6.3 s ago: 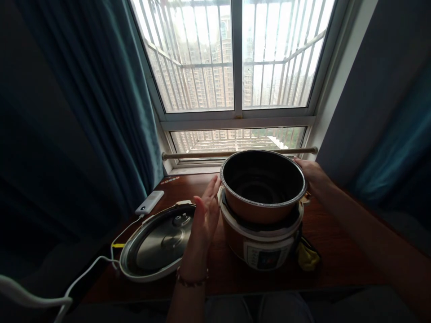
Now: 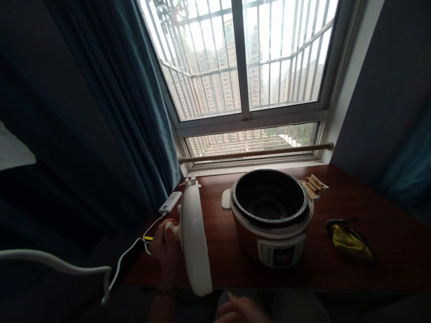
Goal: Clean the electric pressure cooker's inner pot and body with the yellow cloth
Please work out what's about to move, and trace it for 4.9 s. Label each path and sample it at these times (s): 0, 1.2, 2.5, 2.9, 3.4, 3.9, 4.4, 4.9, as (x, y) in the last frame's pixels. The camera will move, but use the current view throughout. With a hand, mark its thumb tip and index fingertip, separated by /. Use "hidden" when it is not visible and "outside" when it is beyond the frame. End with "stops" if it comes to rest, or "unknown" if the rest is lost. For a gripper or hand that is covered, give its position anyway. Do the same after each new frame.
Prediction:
right hand: (230, 291)/(220, 313) (322, 197)/(319, 185) (320, 196)/(315, 185) (319, 196)/(315, 186) (320, 198)/(315, 186) (319, 190)/(316, 178) (325, 175)/(311, 172) (325, 176)/(312, 172)

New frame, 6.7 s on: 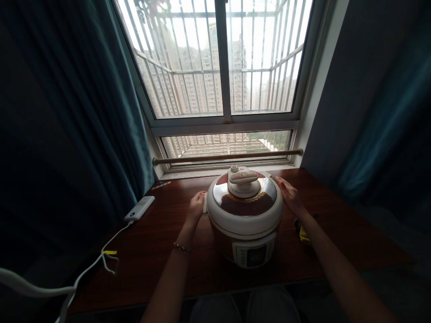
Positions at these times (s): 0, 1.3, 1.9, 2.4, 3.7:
round pressure cooker lid: (244, 197) (244, 180) stops
brown and white pressure cooker body: (246, 242) (244, 215) stops
yellow cloth with dark edging: (304, 234) (304, 234) (289, 232) (302, 242) (299, 252)
left hand: (207, 192)/(208, 194) (198, 184)/(202, 183) (276, 247)/(283, 251) (280, 242)/(275, 237) (268, 254)/(270, 255)
right hand: (281, 184)/(274, 178) (288, 192)/(288, 188) (302, 239)/(298, 234) (328, 243)/(332, 242) (328, 244)/(329, 242)

